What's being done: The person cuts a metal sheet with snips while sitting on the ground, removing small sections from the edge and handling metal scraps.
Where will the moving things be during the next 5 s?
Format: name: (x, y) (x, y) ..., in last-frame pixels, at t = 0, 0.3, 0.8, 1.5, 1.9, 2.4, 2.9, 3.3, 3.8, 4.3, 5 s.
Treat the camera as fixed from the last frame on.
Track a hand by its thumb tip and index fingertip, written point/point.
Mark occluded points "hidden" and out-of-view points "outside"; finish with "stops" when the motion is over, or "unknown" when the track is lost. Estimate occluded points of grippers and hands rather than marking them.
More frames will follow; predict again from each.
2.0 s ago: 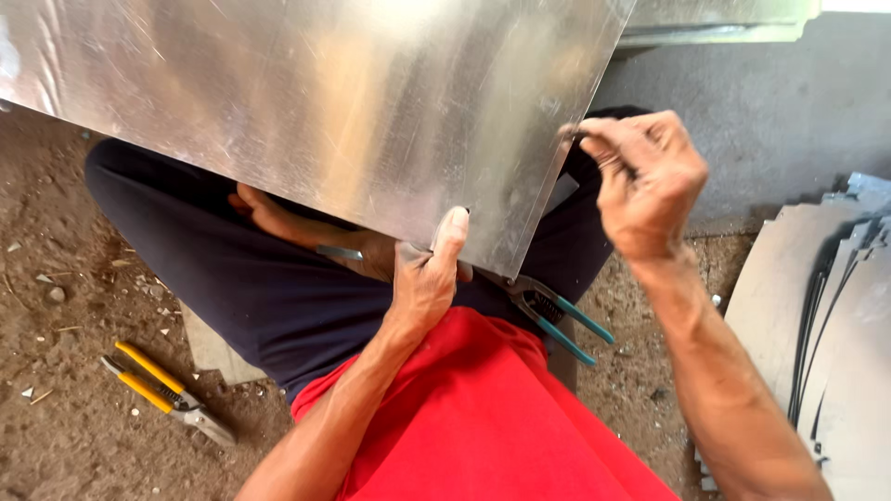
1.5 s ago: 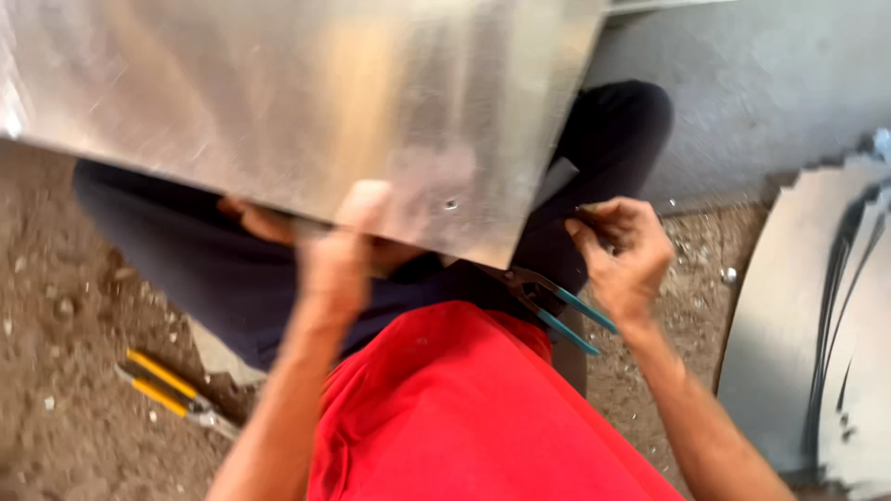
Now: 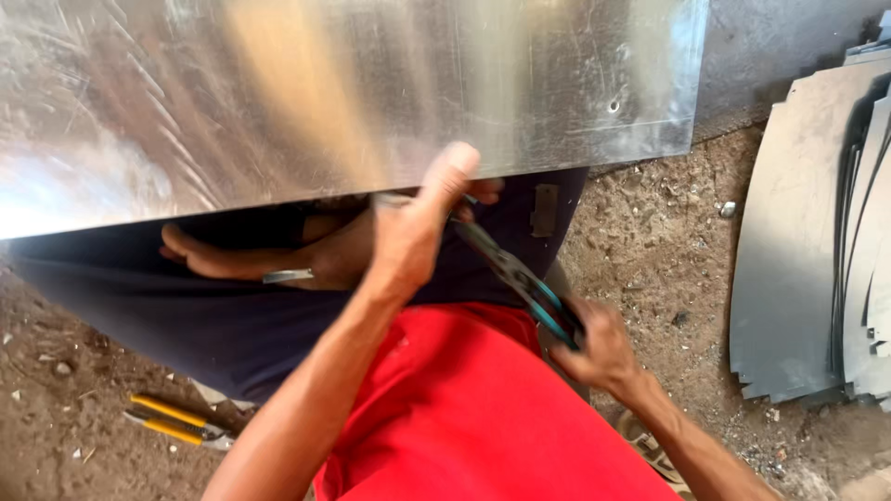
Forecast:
large shiny metal sheet: (334, 97) (366, 86) (419, 75) (299, 138) (183, 199) (176, 218) (157, 203) (142, 195) (72, 202) (23, 262) (45, 298)
teal-handled tin snips: (518, 276) (592, 240) (572, 242) (550, 297) (395, 295) (405, 286) (352, 300) (330, 298) (397, 294) (395, 279) (311, 273)
left hand: (457, 154)/(471, 158) (540, 139)/(541, 137) (556, 153)/(512, 88) (306, 241)/(304, 220) (249, 334)/(263, 324) (236, 338)/(262, 336) (237, 339)/(264, 357) (232, 349)/(259, 351) (136, 338)/(105, 342) (152, 376)/(179, 359) (147, 402)/(143, 371)
right hand: (551, 340)/(556, 318) (575, 337)/(550, 297) (581, 336)/(558, 313) (559, 346)/(552, 321) (446, 362)/(435, 327) (456, 334)/(461, 318) (421, 348)/(398, 324) (391, 355)/(375, 332) (440, 348)/(432, 319) (462, 304)/(438, 294) (392, 267)/(395, 251)

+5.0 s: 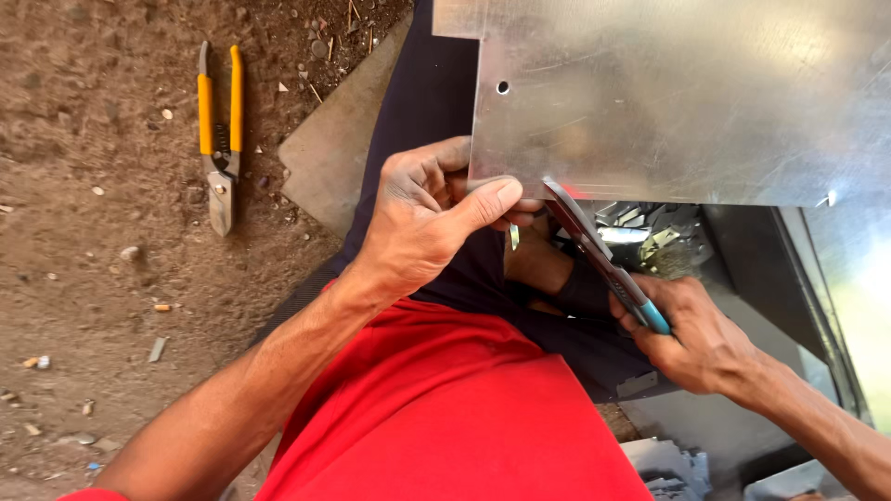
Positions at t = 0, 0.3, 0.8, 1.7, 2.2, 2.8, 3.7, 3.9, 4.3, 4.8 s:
large shiny metal sheet: (668, 97) (725, 99) (809, 225) (828, 275) (823, 173) (759, 134) (799, 129) (835, 179) outside outside
teal-handled tin snips: (601, 257) (615, 252) (683, 411) (703, 418) (624, 359) (611, 308) (587, 339) (528, 354) (557, 409) (557, 409)
left hand: (508, 190)/(522, 165) (548, 91)/(545, 104) (772, 370)/(765, 356) (766, 393)/(761, 380) (699, 281)/(691, 267) (640, 242)/(651, 166) outside/(669, 8) (691, 321)/(695, 315) (777, 10)/outside (694, 85)/(673, 38)
right hand: (629, 324)/(627, 313) (658, 340)/(641, 319) (634, 440)/(620, 390) (657, 425)/(661, 400) (617, 420)/(612, 404) (597, 396)/(580, 339) (563, 406)/(572, 389) (521, 400)/(536, 385) (732, 383)/(715, 362) (760, 488)/(747, 471)

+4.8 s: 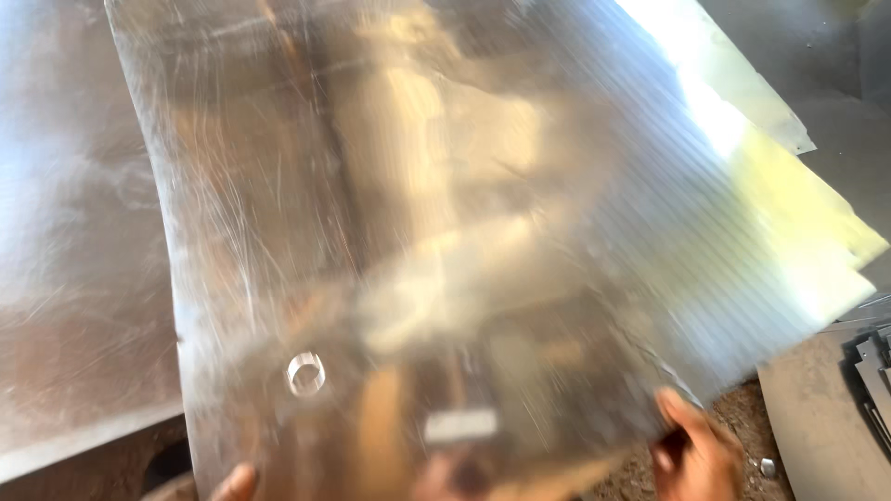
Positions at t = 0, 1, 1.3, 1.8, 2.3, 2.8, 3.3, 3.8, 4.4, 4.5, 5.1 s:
large shiny metal sheet: (459, 237) (814, 51) (794, 85) (792, 109) (782, 163) stops
flat rectangular metal strip: (527, 377) (527, 377) (527, 377) (527, 377) (527, 377) (575, 387) (542, 334) stops
left hand: (248, 429)/(238, 412) (725, 35)/(712, 63) (650, 130)/(629, 137) (643, 149)/(626, 147) (617, 166)/(614, 147) (575, 423)/(572, 396) outside (438, 437)/(448, 404) (496, 395)/(528, 366) (494, 398)/(524, 365) (598, 401)/(593, 390)
right hand: (680, 391)/(667, 389) (838, 223)/(799, 231) (772, 194)/(776, 195) (714, 222)/(714, 224) (680, 358)/(676, 348) (610, 402)/(604, 380) (594, 416)/(586, 397) (568, 472)/(570, 464) (575, 457)/(559, 451) (577, 429)/(570, 408) (733, 250)/(758, 227)

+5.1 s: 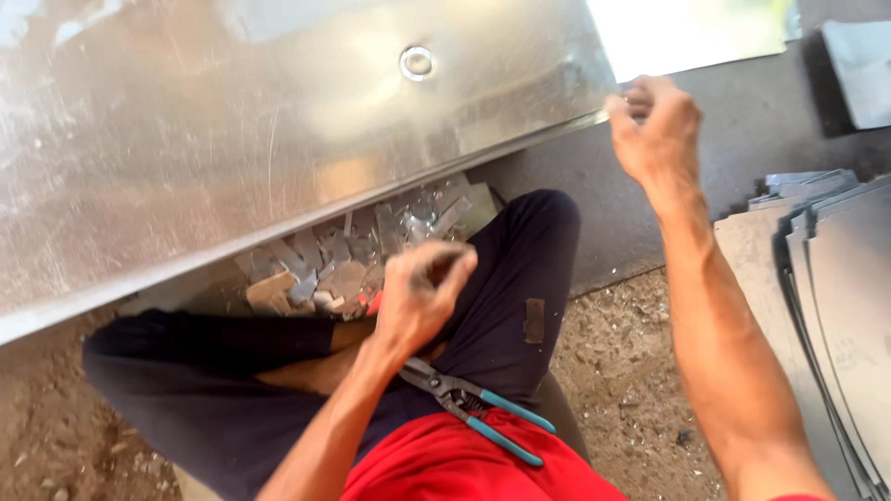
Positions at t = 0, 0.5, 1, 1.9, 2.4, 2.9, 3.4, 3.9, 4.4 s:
large metal sheet with a pale streak: (265, 118) (265, 118) (283, 90) (290, 181) (282, 173) (312, 142) (309, 12) stops
small dark notched marking gauge: (535, 320) (535, 320) (535, 320) (555, 204) (542, 174) (523, 307) (521, 293) (535, 292) (832, 117)
left hand: (472, 249)/(470, 242) (477, 274)/(476, 272) (496, 253)/(502, 187) (435, 278)/(481, 212) (445, 278)/(487, 206) (442, 254)/(495, 185) (378, 301)/(374, 290) (371, 292)/(363, 284) (373, 290)/(370, 280)
right hand: (613, 104)/(638, 81) (656, 72)/(654, 84) (559, 285)/(573, 260) (561, 219)/(558, 202) (554, 201)/(535, 207) (519, 311)/(530, 296) (511, 289)/(521, 276) (532, 286)/(547, 270) (844, 84)/outside

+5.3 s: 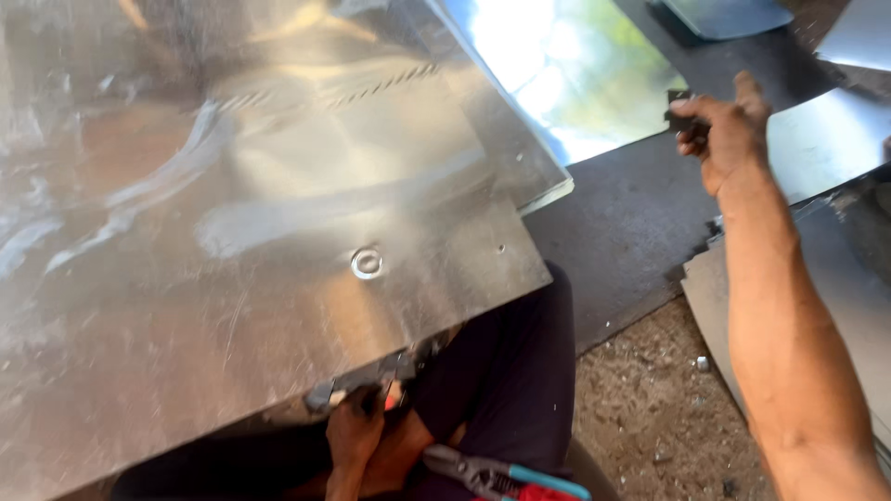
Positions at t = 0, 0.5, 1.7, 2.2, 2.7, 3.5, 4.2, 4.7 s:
large metal sheet with a pale streak: (251, 230) (251, 230) (251, 230) (251, 230) (251, 230) (251, 230) (340, 248) (327, 254)
small dark notched marking gauge: (681, 111) (689, 115) (547, 277) (546, 346) (512, 366) (598, 321) (552, 316) (584, 379)
left hand: (381, 390)/(377, 384) (382, 387)/(376, 381) (400, 390)/(388, 369) (509, 382)/(499, 353) (513, 371)/(500, 336) (484, 400)/(469, 345) (449, 386)/(455, 291) (424, 358)/(459, 294)
right hand: (677, 111)/(737, 73) (694, 112)/(754, 81) (554, 273)/(540, 255) (542, 343)/(543, 323) (516, 368)/(521, 341) (584, 315)/(593, 295) (543, 314)/(543, 297) (556, 362)/(555, 342)

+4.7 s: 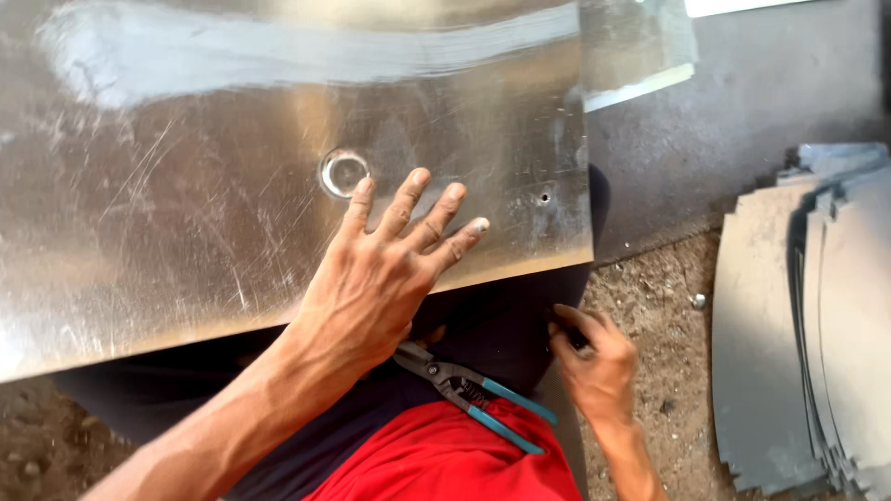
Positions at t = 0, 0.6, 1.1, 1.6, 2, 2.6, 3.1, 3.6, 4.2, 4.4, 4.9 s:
large metal sheet with a pale streak: (285, 160) (297, 178) (278, 196) (253, 235) (151, 303) outside outside (90, 417) (417, 200) (420, 198) (380, 206)
teal-handled tin snips: (450, 380) (450, 380) (450, 380) (450, 380) (434, 379) (447, 391) (355, 411) (430, 358) (543, 324) (536, 323) (529, 313)
small dark notched marking gauge: (568, 331) (590, 301) (610, 272) (617, 263) (550, 283) stops
left hand: (407, 278)/(485, 215) (413, 285)/(474, 210) (416, 295)/(481, 217) (416, 310)/(468, 223) (421, 273)/(428, 293) (255, 438)/(250, 419) (302, 441)/(309, 426) (290, 408)/(300, 387) (499, 272)/(503, 260) (493, 276)/(492, 263) (486, 293)/(485, 280)
right hand: (557, 320)/(567, 299) (503, 297)/(511, 277) (603, 279)/(599, 257) (575, 272)/(580, 262) (507, 421)/(511, 378) (552, 408)/(512, 377) (494, 412)/(455, 374) (537, 373)/(510, 357) (539, 417)/(508, 359) (535, 411)/(509, 369) (523, 394)/(505, 371)

